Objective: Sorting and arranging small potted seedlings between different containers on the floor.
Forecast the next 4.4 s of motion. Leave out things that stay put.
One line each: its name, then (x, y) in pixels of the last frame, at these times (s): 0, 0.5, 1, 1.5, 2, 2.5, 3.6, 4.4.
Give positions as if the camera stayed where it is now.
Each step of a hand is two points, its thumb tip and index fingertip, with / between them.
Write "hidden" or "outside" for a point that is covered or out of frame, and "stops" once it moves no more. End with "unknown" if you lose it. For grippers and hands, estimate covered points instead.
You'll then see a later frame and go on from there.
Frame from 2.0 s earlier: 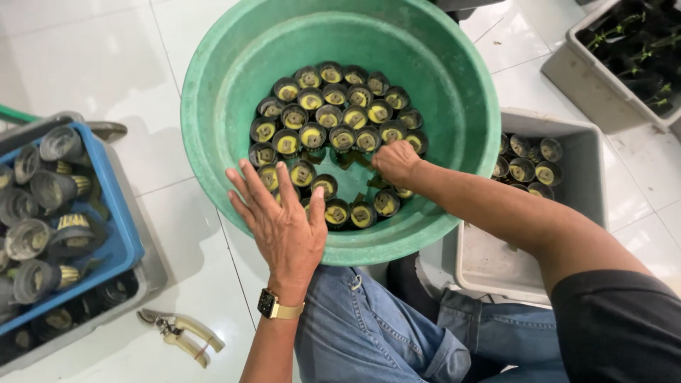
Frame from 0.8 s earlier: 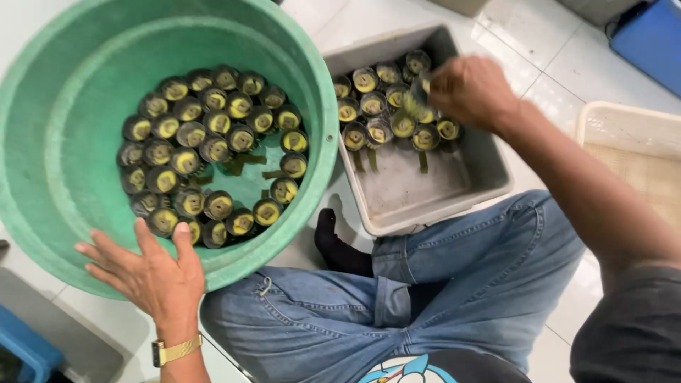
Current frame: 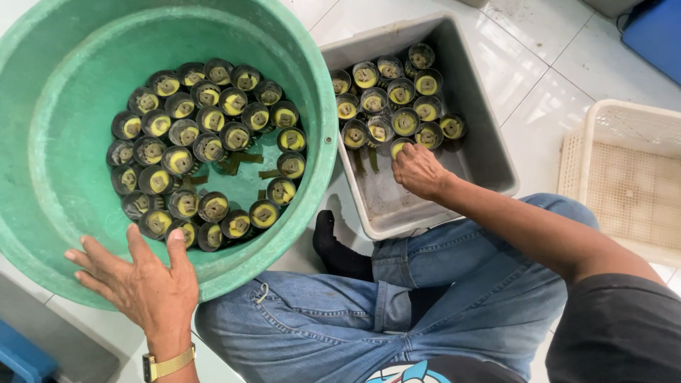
left hand: (180, 236)/(137, 231) (182, 238)/(139, 233) (182, 239)/(137, 232) (183, 237)/(134, 230) (182, 238)/(134, 230) (180, 237)/(132, 230) (153, 256)/(142, 255) (140, 268)/(105, 257)
right hand: (405, 168)/(409, 167) (415, 159)/(414, 155) (416, 161)/(410, 156) (409, 164)/(407, 159) (408, 161)/(405, 157) (408, 163)/(406, 160) (310, 115)/(310, 110) (214, 195)/(214, 190)

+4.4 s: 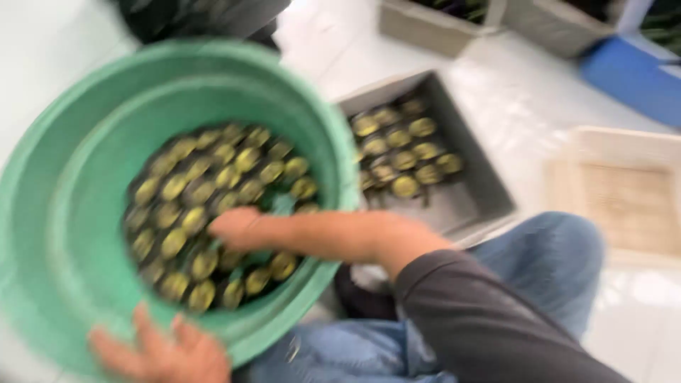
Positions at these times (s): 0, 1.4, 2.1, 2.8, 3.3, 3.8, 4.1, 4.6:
small black net pot with yellow sponge: (230, 256) (393, 200) (392, 194) hidden hidden hidden hidden hidden
pair of black net pots with yellow sponges: (269, 273) (269, 273) (269, 273) (269, 273) (274, 271) (276, 277) (274, 280) (324, 211)
left hand: (175, 318)/(142, 310) (212, 308)/(185, 295) (208, 308)/(186, 296) (165, 341)/(118, 320) (162, 334)/(121, 313) (171, 333)/(131, 312) (172, 337)/(135, 314) (169, 339)/(135, 319)
right hand: (231, 241)/(229, 237) (401, 206)/(399, 207) (396, 198)/(396, 203) (271, 256)/(268, 249) (286, 259)/(279, 258) (286, 267)/(283, 266) (283, 271)/(279, 273) (343, 215)/(327, 205)

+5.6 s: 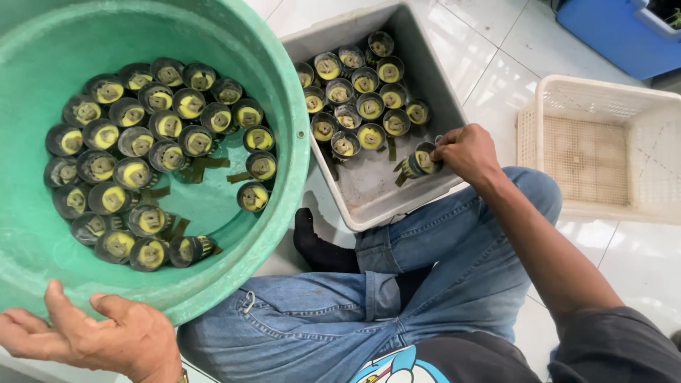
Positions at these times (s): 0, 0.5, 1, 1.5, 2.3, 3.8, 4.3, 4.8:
pair of black net pots with yellow sponges: (425, 160) (416, 153) (410, 148) (402, 150) stops
left hand: (99, 307)/(65, 284) (101, 301)/(73, 282) (104, 302)/(78, 279) (386, 198)/(380, 180) (393, 158)/(391, 145) (399, 158)/(392, 147) (400, 161)/(380, 142) (399, 167)/(389, 153)
right hand: (437, 154)/(436, 145) (432, 145)/(432, 143) (425, 141)/(425, 143) (419, 143)/(422, 141) (421, 148)/(422, 147) (429, 141)/(429, 140) (447, 136)/(437, 131) (436, 127)/(428, 121)

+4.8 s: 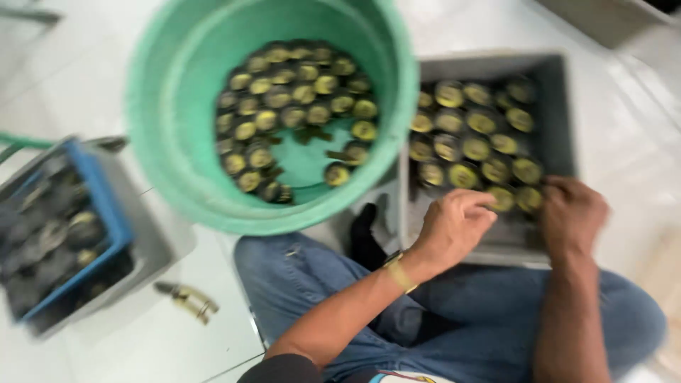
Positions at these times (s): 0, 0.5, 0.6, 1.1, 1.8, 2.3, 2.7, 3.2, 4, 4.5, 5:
pair of black net pots with yellow sponges: (346, 164) (346, 164) (346, 164) (337, 176) (356, 156) (451, 230) (456, 215) (456, 214) (450, 211) (447, 213) (443, 211)
left hand: (484, 211)/(481, 194) (184, 193)/(171, 175) (182, 190)/(171, 173) (181, 186)/(171, 170) (187, 186)/(178, 171) (437, 245)/(446, 209) (436, 237)/(448, 208) (434, 227)/(437, 204) (430, 220)/(425, 199) (424, 217)/(419, 202) (423, 218)/(419, 203)
right hand: (556, 190)/(550, 181) (313, 154)/(309, 150) (317, 157)/(313, 151) (327, 166)/(329, 157) (362, 164)/(367, 161) (459, 214)/(474, 218) (461, 221)/(464, 225) (459, 221)/(464, 224) (481, 217)/(486, 227) (479, 222)/(483, 225) (478, 219)/(479, 217)

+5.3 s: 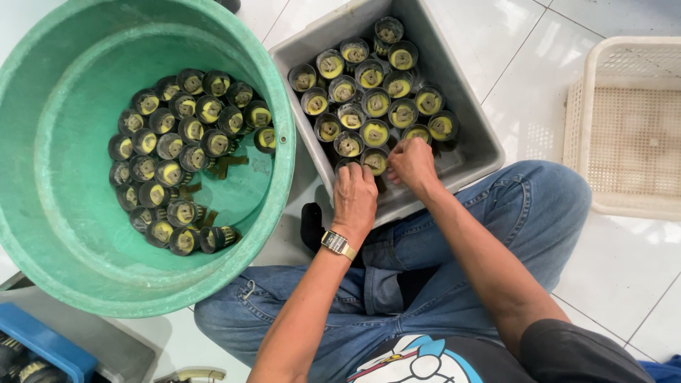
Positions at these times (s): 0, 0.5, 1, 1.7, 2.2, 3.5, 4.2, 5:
small black net pot with yellow sponge: (266, 138) (266, 138) (266, 138) (263, 138) (261, 138) (405, 154) (403, 153) (400, 159)
left hand: (363, 189)/(362, 169) (362, 186)/(363, 178) (361, 184)/(359, 179) (372, 181)/(371, 174) (374, 183)/(374, 178) (368, 181)/(365, 173) (369, 182)/(367, 174) (267, 254)/(257, 246)
right hand: (390, 158)/(389, 161) (382, 158)/(381, 156) (372, 147)/(386, 157) (255, 148)/(242, 136) (250, 151)/(246, 138) (393, 168)/(416, 145) (401, 169)/(414, 147) (396, 180)/(413, 146)

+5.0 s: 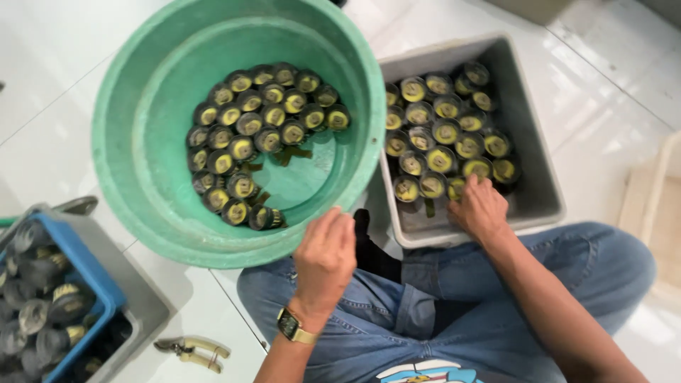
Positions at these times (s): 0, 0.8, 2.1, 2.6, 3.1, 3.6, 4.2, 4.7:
pair of black net pots with yellow sponges: (326, 118) (320, 119) (510, 184) (493, 194) (489, 207) (488, 208) (483, 212) (483, 212)
left hand: (351, 223)/(345, 213) (269, 206)/(259, 200) (291, 207)/(284, 205) (427, 218)/(428, 208) (485, 214)/(486, 204) (481, 214)/(485, 212) (482, 222)/(486, 216) (478, 220)/(486, 216)
right hand: (449, 206)/(473, 180) (325, 125)/(325, 123) (517, 183)/(517, 185) (517, 192)/(513, 195) (505, 212)/(498, 208) (517, 211)/(510, 210) (509, 203)/(507, 204) (510, 214)/(512, 210)

